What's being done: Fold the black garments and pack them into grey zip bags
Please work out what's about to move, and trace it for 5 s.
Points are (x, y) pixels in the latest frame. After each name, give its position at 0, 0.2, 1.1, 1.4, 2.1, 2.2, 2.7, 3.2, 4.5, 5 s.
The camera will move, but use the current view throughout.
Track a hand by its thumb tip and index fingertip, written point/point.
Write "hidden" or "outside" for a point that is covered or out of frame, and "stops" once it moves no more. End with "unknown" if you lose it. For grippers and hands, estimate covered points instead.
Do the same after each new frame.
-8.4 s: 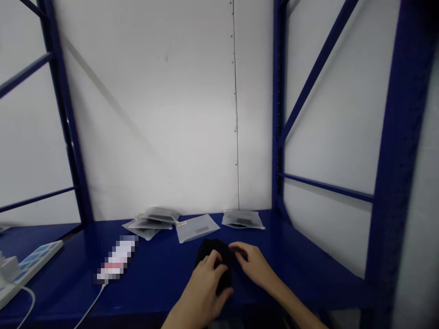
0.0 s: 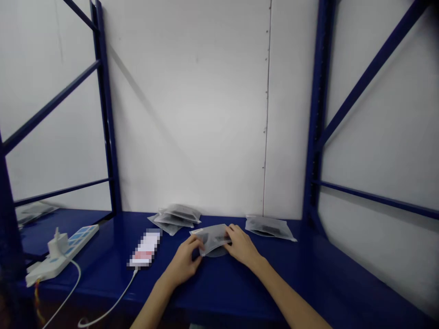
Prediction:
grey zip bag: (212, 239) (214, 238) (203, 238) (210, 234) (187, 214) (188, 215) (194, 236) stops
grey zip bag: (270, 228) (270, 228) (270, 228) (270, 228) (270, 228) (268, 228) (233, 232) (227, 233) (233, 231) (242, 232)
left hand: (201, 257)/(206, 252) (200, 254)/(206, 256) (175, 244)/(181, 244) (189, 245)/(198, 240) (184, 219)/(191, 212) (186, 225)/(193, 214) (224, 251)/(233, 237) (223, 241)/(227, 241) (217, 238)/(222, 234) (227, 229)/(229, 232)
right hand: (225, 242)/(224, 238) (215, 256)/(210, 245) (230, 233)/(226, 234) (236, 228)/(229, 225) (290, 241)/(279, 229) (292, 242)/(282, 232) (252, 243)/(240, 241) (248, 240)/(244, 241) (259, 233)/(255, 236) (249, 244)/(239, 237)

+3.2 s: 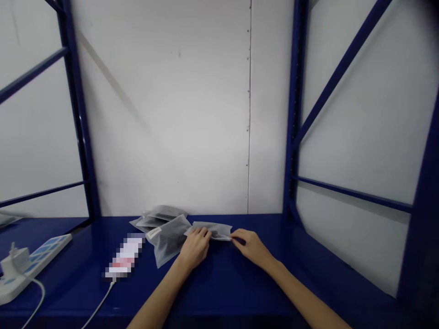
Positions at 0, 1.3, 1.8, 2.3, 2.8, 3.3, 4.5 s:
grey zip bag: (211, 231) (219, 229) (227, 229) stops
black garment: hidden hidden (220, 235) (228, 240) (235, 269) (230, 264) (215, 255)
left hand: (207, 240)/(211, 240) (202, 238)/(206, 233) (211, 227)/(214, 231) (212, 239)/(215, 236) (223, 244)/(226, 237) (226, 267)/(229, 261) (173, 259)/(178, 243)
right hand: (232, 237)/(228, 238) (242, 229)/(238, 232) (233, 241)/(223, 235) (248, 240)/(236, 242) (253, 275)/(238, 271) (243, 277)/(237, 261) (253, 261)/(247, 248)

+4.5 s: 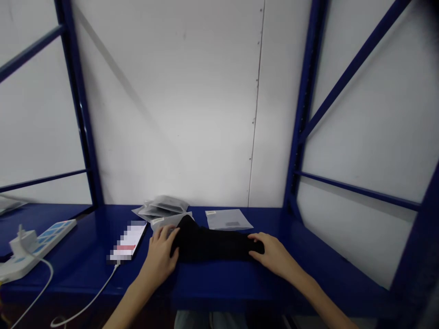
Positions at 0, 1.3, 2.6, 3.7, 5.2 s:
black garment: (215, 244) (224, 251) (226, 257) (223, 250) (242, 249)
left hand: (175, 246)/(180, 231) (206, 218)/(207, 220) (189, 267)/(193, 262) (186, 232)/(192, 220) (260, 274)/(258, 251)
right hand: (252, 251)/(247, 239) (243, 217)/(245, 222) (274, 269)/(270, 269) (216, 252)/(210, 245) (260, 254)/(249, 237)

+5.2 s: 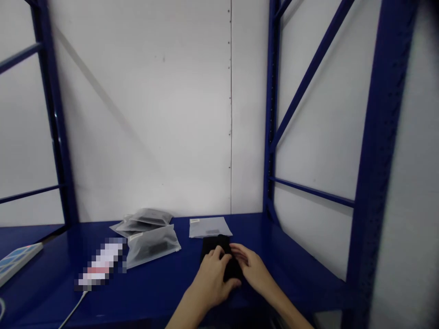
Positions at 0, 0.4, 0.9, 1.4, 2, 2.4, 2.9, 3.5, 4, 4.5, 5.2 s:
grey zip bag: (209, 228) (209, 228) (211, 225) (202, 236) (200, 230) (199, 230) (202, 227) (199, 227) (198, 227) (198, 228) (187, 234)
black garment: (220, 257) (222, 266) (230, 257) (242, 236) (198, 254) (202, 251) (198, 242) (194, 243) (196, 241) (196, 241) (191, 241)
left hand: (235, 280)/(234, 257) (220, 269)/(231, 259) (203, 237)/(207, 229) (196, 242)/(195, 249) (192, 241)/(193, 244) (193, 237)/(197, 239) (190, 234)/(197, 233) (187, 235)/(192, 233) (187, 239)/(191, 231) (185, 239)/(189, 233) (176, 242)/(181, 236)
right hand: (238, 260)/(228, 244) (233, 276)/(219, 247) (246, 265)/(225, 245) (242, 243)/(237, 236) (206, 261)/(191, 248) (210, 252)/(194, 239) (201, 239)/(196, 237) (198, 239)/(192, 233) (195, 235)/(190, 230) (199, 237)/(188, 231) (193, 241)/(190, 232)

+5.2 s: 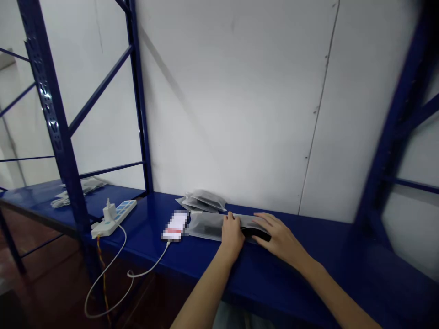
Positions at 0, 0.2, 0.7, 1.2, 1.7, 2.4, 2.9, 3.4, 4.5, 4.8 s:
grey zip bag: (206, 226) (206, 226) (206, 226) (206, 226) (206, 226) (206, 226) (208, 224) (216, 223) (227, 220) (243, 219)
grey zip bag: (251, 225) (254, 228) (266, 229) (267, 226) (274, 228) (263, 222) (299, 225) (316, 230) stops
black garment: (254, 233) (254, 233) (268, 235) (275, 234) (268, 229) (258, 222) hidden hidden hidden hidden
left hand: (235, 229)/(240, 224) (236, 230)/(243, 225) (257, 238)/(260, 228) (252, 231)/(255, 232) (253, 231)/(258, 235) (236, 223)/(241, 224) (239, 244)/(242, 234) (227, 235)/(228, 235) (249, 229)/(250, 229) (227, 219)/(233, 220)
right hand: (257, 233)/(252, 223) (265, 230)/(268, 227) (288, 229)/(285, 227) (279, 229)/(274, 220) (267, 234)/(259, 234) (284, 225)/(278, 217) (313, 236)/(307, 234) (260, 233)/(253, 225) (253, 226)/(244, 225) (264, 219)/(256, 219)

